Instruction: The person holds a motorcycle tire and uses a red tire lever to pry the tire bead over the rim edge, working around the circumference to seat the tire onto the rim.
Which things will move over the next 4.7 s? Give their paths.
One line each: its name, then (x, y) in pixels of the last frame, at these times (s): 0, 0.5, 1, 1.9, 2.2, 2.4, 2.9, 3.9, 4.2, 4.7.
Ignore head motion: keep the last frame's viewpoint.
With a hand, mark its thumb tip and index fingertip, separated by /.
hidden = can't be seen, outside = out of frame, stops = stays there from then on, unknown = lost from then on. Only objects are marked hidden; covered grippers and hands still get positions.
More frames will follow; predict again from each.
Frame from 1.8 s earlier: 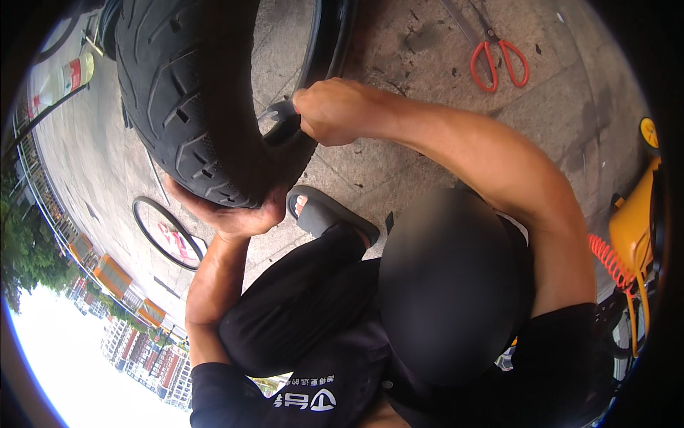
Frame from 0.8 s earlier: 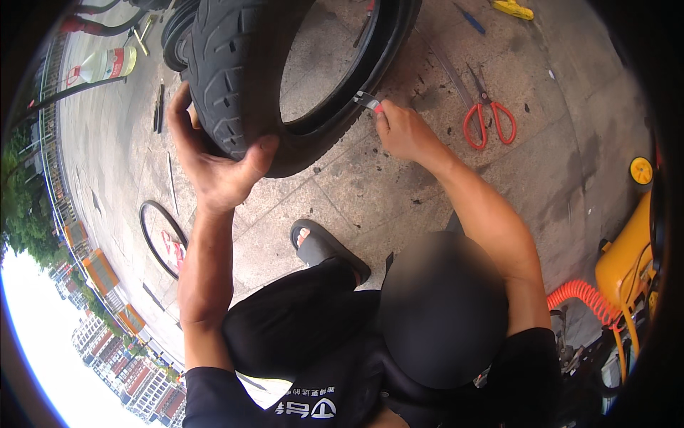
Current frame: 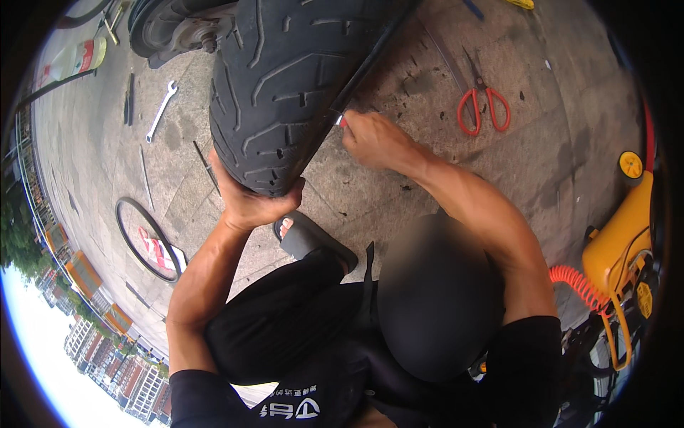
black motorcycle tire: (291, 80) (277, 80) (242, 68) (240, 64) (240, 64) (241, 62) (236, 64) (243, 74) (232, 71) (235, 74)
red-handled pliers (prying tool): (342, 121) (343, 118) (340, 118) (349, 112) (349, 111) (347, 114) (342, 124) (339, 139) (352, 110) (342, 105)
left hand: (292, 184)/(237, 134) (293, 181)/(228, 127) (285, 162)/(214, 113) (288, 153)/(216, 108) (288, 155)/(219, 111) (288, 153)/(217, 110) (284, 150)/(212, 107) (291, 155)/(218, 109) (285, 155)/(210, 111) (289, 156)/(216, 114)
right hand: (353, 123)/(358, 120) (345, 130)/(353, 129) (338, 133)/(345, 130) (344, 130)/(351, 124) (346, 125)/(353, 120) (348, 124)/(355, 121) (342, 138)/(347, 132) (341, 149)/(343, 147) (352, 122)/(357, 122) (328, 122)/(329, 109)

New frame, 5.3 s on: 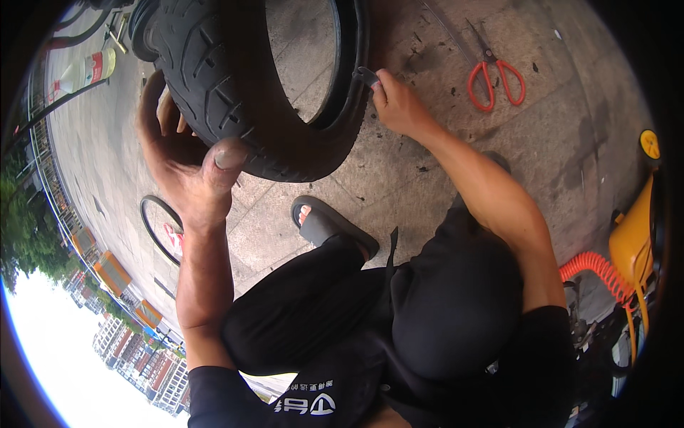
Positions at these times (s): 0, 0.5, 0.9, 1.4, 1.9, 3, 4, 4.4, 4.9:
black motorcycle tire: (246, 79) (235, 89) (246, 92) (259, 96) (258, 94) (269, 71) (267, 66) (285, 71) (234, 69)
red-handled pliers (prying tool): (374, 82) (373, 81) (363, 91) (374, 83) (365, 94) (388, 14) (375, 50) (361, 95) (394, 93)
left hand: (240, 151)/(168, 81) (245, 118)/(191, 68) (261, 124)/(202, 62) (277, 130)/(200, 56) (273, 129)/(200, 57) (298, 140)/(203, 71) (289, 129)/(209, 54) (304, 157)/(215, 74) (241, 61)/(188, 15)
right hand: (374, 86)/(377, 81) (384, 91)/(388, 86) (379, 101)/(379, 93) (381, 93)/(387, 91) (375, 105)/(382, 102) (396, 32)/(401, 26) (388, 66)/(391, 62) (378, 107)/(380, 105) (398, 101)/(400, 94)

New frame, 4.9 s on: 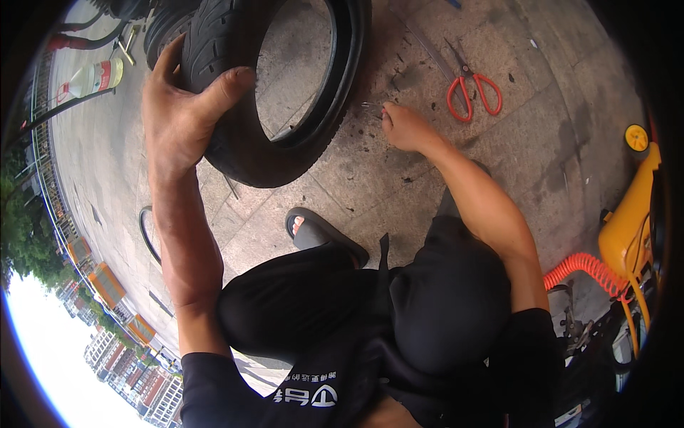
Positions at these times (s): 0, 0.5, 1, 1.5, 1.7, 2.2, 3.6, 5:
black motorcycle tire: (242, 86) (252, 81) (254, 74) (253, 67) (254, 58) (255, 83) (244, 79) (264, 82)
red-handled pliers (prying tool): (379, 110) (375, 8) (370, 18) (374, 63) (382, 50) (369, 65) (360, 78) (364, 87)
left hand: (249, 78)/(204, 37) (244, 57)/(202, 32) (246, 47)/(210, 22) (257, 65)/(204, 33) (267, 88)/(203, 55) (290, 166)/(231, 127) (286, 142)/(228, 107) (305, 127)/(247, 93)
right hand: (383, 117)/(386, 111) (381, 23)/(389, 19) (384, 30)/(388, 26) (387, 70)/(391, 64) (388, 68)/(393, 61) (380, 81)/(383, 76) (368, 84)/(378, 85) (368, 97)/(376, 99)

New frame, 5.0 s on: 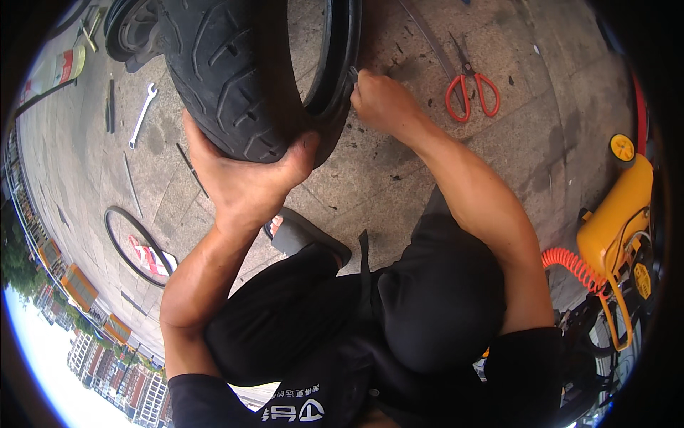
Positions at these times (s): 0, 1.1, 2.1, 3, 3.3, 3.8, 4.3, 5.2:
black motorcycle tire: (254, 70) (271, 63) (249, 69) (249, 72) (254, 74) (258, 82) (273, 81) (276, 89)
red-handled pliers (prying tool): (356, 76) (354, 62) (358, 58) (350, 58) (363, 43) (354, 36) (399, 45) hidden
left hand: (307, 133)/(230, 83) (327, 119)/(238, 62) (280, 106)/(211, 65) (287, 106)/(212, 57) (294, 114)/(215, 65) (300, 124)/(220, 74) (315, 143)/(229, 74) (317, 133)/(231, 52)
right hand: (360, 88)/(368, 91) (365, 71)/(369, 74) (354, 66)/(366, 67) (349, 60)/(361, 60) (356, 46)/(365, 42) (354, 41)/(363, 39) (366, 41)/(371, 39) (375, 38)/(383, 40)

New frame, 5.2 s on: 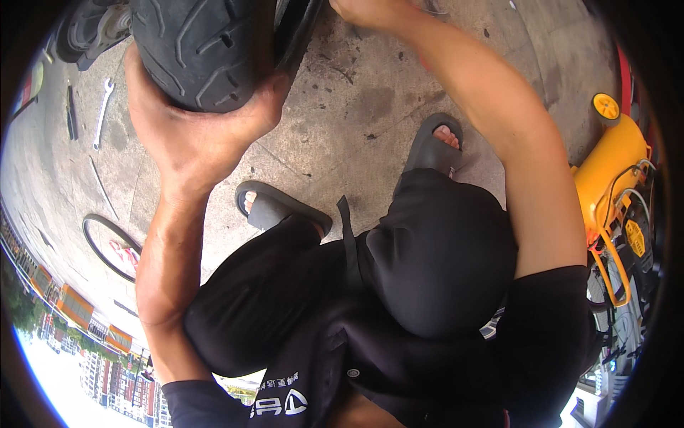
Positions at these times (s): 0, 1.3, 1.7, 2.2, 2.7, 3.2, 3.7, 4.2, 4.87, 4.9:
black motorcycle tire: (222, 45) (178, 37) (175, 34) (164, 40) (168, 33) (167, 31) (165, 33) (115, 40) (218, 6) (216, 10)
red-handled pliers (prying tool): hidden (308, 24) (315, 23) (308, 15) (312, 10) (304, 22) (307, 60) (346, 25) outside outside
left hand: (273, 86)/(172, 17) (227, 77)/(153, 42) (209, 68)/(146, 36) (191, 61)/(140, 38) (209, 67)/(145, 45) (204, 64)/(140, 43) (213, 113)/(146, 71) (99, 98)/(90, 37) (230, 129)/(137, 46) (233, 131)/(149, 51)
right hand: outside (309, 23)/(321, 23) (313, 26)/(325, 24) (306, 20)/(318, 21) (308, 13)/(321, 16) (301, 31)/(315, 32) (309, 57)/(318, 56) (346, 30)/(344, 24) (379, 0)/outside (376, 1)/outside

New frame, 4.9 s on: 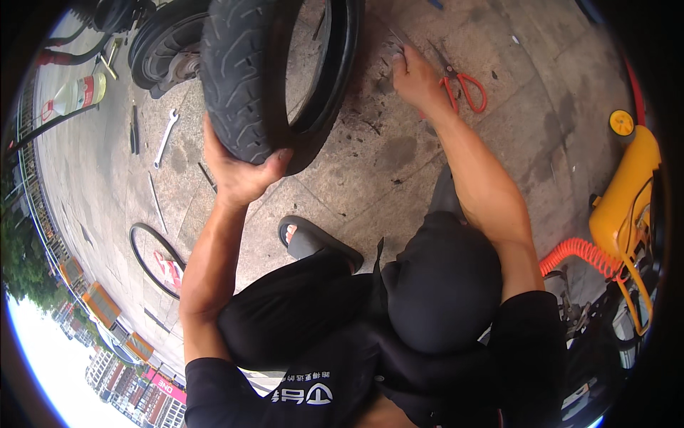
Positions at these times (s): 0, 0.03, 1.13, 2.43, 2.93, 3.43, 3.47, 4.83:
black motorcycle tire: (267, 77) (266, 78) (231, 103) (253, 106) (234, 106) (232, 90) (237, 86) (271, 96)
red-handled pliers (prying tool): (400, 51) (398, 55) (345, 106) (342, 115) (370, 129) (352, 87) (352, 82) (332, 95)
left hand: (275, 164)/(210, 96) (278, 166)/(219, 100) (269, 173)/(243, 134) (285, 179)/(254, 132) (200, 169)/(180, 101) (257, 133)/(182, 103) (267, 134)/(192, 105) (302, 168)/(232, 125)
right hand: (395, 59)/(395, 54) (393, 59)/(393, 55) (345, 114)/(354, 117) (326, 121)/(333, 125) (364, 141)/(371, 140) (354, 94)/(359, 91) (354, 91)/(359, 88) (342, 100)/(349, 95)

